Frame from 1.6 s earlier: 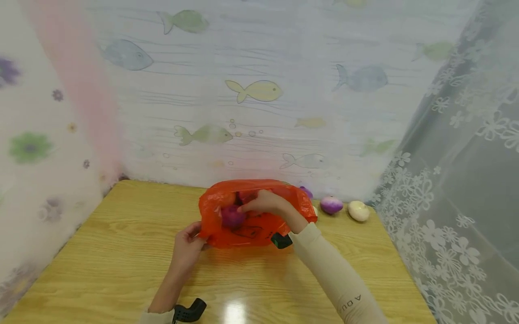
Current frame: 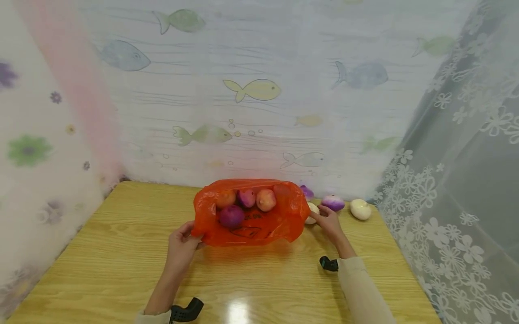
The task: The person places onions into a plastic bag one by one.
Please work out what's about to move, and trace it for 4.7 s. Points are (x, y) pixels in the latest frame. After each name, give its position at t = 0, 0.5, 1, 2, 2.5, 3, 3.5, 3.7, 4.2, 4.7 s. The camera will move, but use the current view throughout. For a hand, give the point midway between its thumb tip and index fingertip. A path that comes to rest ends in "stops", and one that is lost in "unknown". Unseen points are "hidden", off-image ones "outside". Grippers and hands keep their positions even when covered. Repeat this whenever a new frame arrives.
white onion with purple patch: (311, 213) (312, 213) (313, 213) (321, 222) (323, 229) (303, 238) (257, 219) (245, 213) (235, 200) (231, 199)
right hand: (312, 208) (310, 210) (309, 210) (322, 218) (325, 225) (305, 231) (257, 213) (242, 209) (233, 194) (230, 190)

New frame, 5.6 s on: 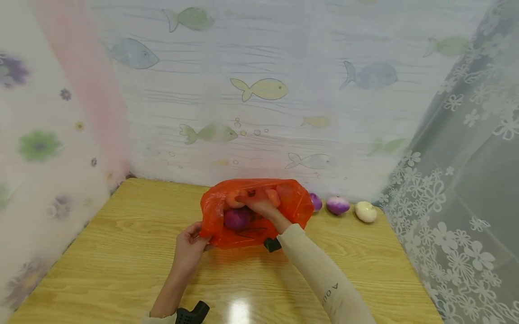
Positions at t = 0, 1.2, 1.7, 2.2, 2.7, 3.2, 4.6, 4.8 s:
right hand: (238, 192) (247, 200) (269, 208) (324, 219) (348, 228) (359, 220) (366, 208) (366, 208)

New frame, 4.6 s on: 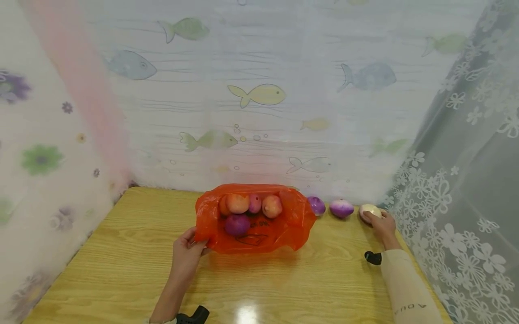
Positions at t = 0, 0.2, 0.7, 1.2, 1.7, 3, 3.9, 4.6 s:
cream white onion: (370, 213) (371, 214) (372, 214) (366, 214) (357, 222) (262, 236) (257, 204) (261, 208)
right hand: (370, 211) (371, 211) (373, 211) (363, 211) (358, 219) (263, 230) (255, 200) (257, 206)

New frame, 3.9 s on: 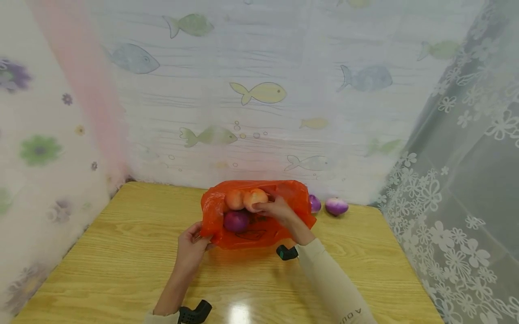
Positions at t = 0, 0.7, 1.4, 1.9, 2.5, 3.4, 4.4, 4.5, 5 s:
cream white onion: (255, 200) (259, 204) (258, 215) (266, 220) stops
right hand: (253, 197) (255, 202) (259, 203) (260, 206) (303, 193) (348, 212) (336, 205) stops

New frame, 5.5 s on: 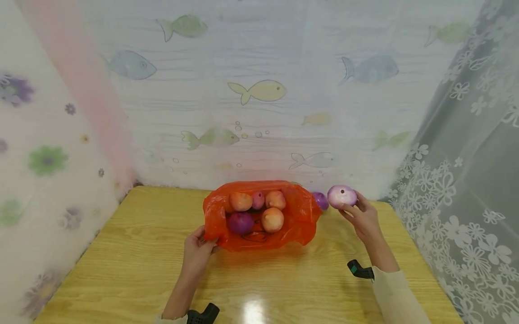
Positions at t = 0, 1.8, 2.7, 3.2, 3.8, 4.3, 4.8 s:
purple and white onion: (341, 197) (265, 190) (264, 194) (264, 198) stops
right hand: (344, 197) (257, 191) (263, 192) (264, 195) (278, 208) (329, 192) (334, 202)

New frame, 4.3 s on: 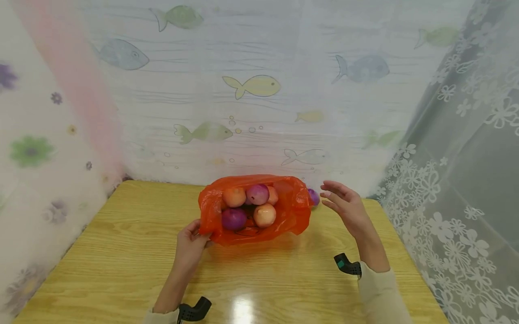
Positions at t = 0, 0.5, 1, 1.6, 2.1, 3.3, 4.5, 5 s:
violet onion: (313, 197) (313, 197) (313, 197) (311, 194) (314, 194) (264, 219) (250, 212) (252, 211)
right hand: (321, 188) (325, 199) (320, 198) (307, 196) (312, 193) (266, 212) (244, 206) (246, 202)

